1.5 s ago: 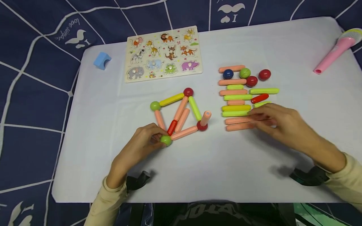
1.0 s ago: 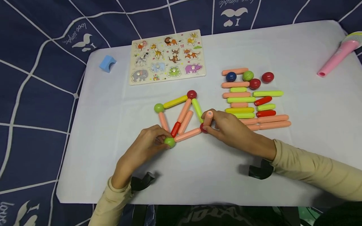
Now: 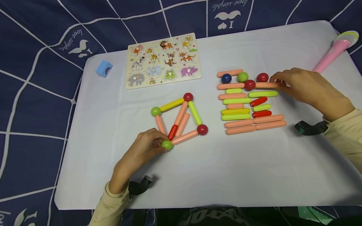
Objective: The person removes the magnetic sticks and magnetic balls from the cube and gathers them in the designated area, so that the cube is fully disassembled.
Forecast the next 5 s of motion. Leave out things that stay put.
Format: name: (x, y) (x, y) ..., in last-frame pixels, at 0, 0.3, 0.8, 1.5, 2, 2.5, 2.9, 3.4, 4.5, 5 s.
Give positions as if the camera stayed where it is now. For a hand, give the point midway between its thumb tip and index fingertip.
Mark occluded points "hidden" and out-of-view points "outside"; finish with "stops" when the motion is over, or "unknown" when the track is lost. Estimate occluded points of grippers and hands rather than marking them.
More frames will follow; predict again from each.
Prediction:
red magnetic ball: (203, 129) (203, 129) (202, 130) (202, 133) (274, 99) (282, 100) stops
long peach magnetic stick: (185, 137) (185, 137) (185, 137) (185, 137) (185, 137) (185, 137) (182, 139) (183, 144) (239, 136) (245, 138)
right hand: (277, 84) (276, 82) (201, 128) (199, 136) (269, 101) (263, 97) (188, 142) (183, 143) (238, 140) (184, 128)

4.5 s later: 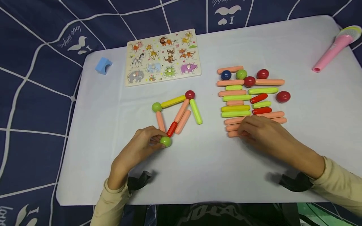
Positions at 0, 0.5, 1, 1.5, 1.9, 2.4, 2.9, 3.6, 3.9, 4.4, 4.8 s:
long peach magnetic stick: (183, 122) (181, 126) (192, 143) (262, 132) (278, 128) hidden hidden hidden hidden (283, 128) (283, 128)
long lime magnetic stick: (196, 111) (196, 111) (196, 111) (196, 111) (196, 111) (196, 111) (196, 114) (206, 108) (247, 124) (239, 143) (244, 141)
right hand: (238, 137) (184, 126) (194, 142) (267, 135) (283, 130) (238, 121) (193, 107) (202, 109) (239, 129) (242, 148) (218, 124)

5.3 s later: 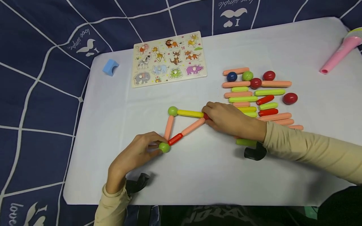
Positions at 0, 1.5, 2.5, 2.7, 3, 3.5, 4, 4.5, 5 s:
red magnetic ball: (206, 116) (284, 74) stops
long peach magnetic stick: (193, 127) (194, 129) (192, 136) (202, 140) (248, 135) (245, 148) (254, 145) stops
short red magnetic stick: (175, 139) (176, 141) (176, 141) (176, 141) (176, 141) (176, 141) (176, 141) (169, 145) (217, 144)
right hand: (203, 119) (272, 70) (191, 138) (203, 140) (248, 143) (248, 152) (193, 149) (171, 143) (219, 147)

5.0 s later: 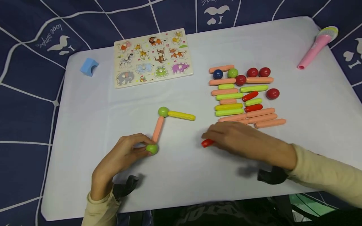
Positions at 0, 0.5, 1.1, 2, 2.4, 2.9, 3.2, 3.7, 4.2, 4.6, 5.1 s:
short red magnetic stick: (208, 143) (265, 132) hidden hidden hidden (275, 131) stops
long yellow magnetic stick: (182, 116) (182, 116) (182, 116) (180, 115) (255, 125) (271, 138) (278, 138) (292, 138) stops
green magnetic ball: (163, 112) (163, 112) (163, 112) (163, 112) (163, 112) (168, 113) (174, 116) (192, 138) (188, 141) (218, 119) (288, 103)
long peach magnetic stick: (158, 129) (158, 129) (158, 129) (158, 129) (158, 129) (160, 130) (163, 131) (172, 142) stops
right hand: (210, 146) (269, 136) (221, 121) (182, 114) (248, 131) (268, 143) (265, 140) (192, 140) (186, 144) (214, 124) (286, 101)

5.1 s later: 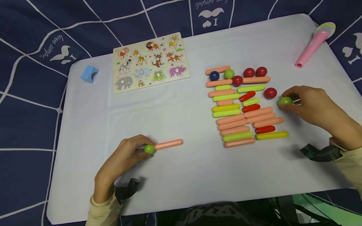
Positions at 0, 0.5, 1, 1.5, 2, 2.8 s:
long peach magnetic stick: (169, 144) (170, 144) (174, 149) (190, 147) (242, 152) hidden
green magnetic ball: (149, 149) (151, 150) (158, 154) (158, 153) (159, 152) hidden
left hand: (150, 155) (152, 156) (158, 160) stops
right hand: (283, 100) (239, 110) (177, 150) (196, 148) (243, 154) unknown

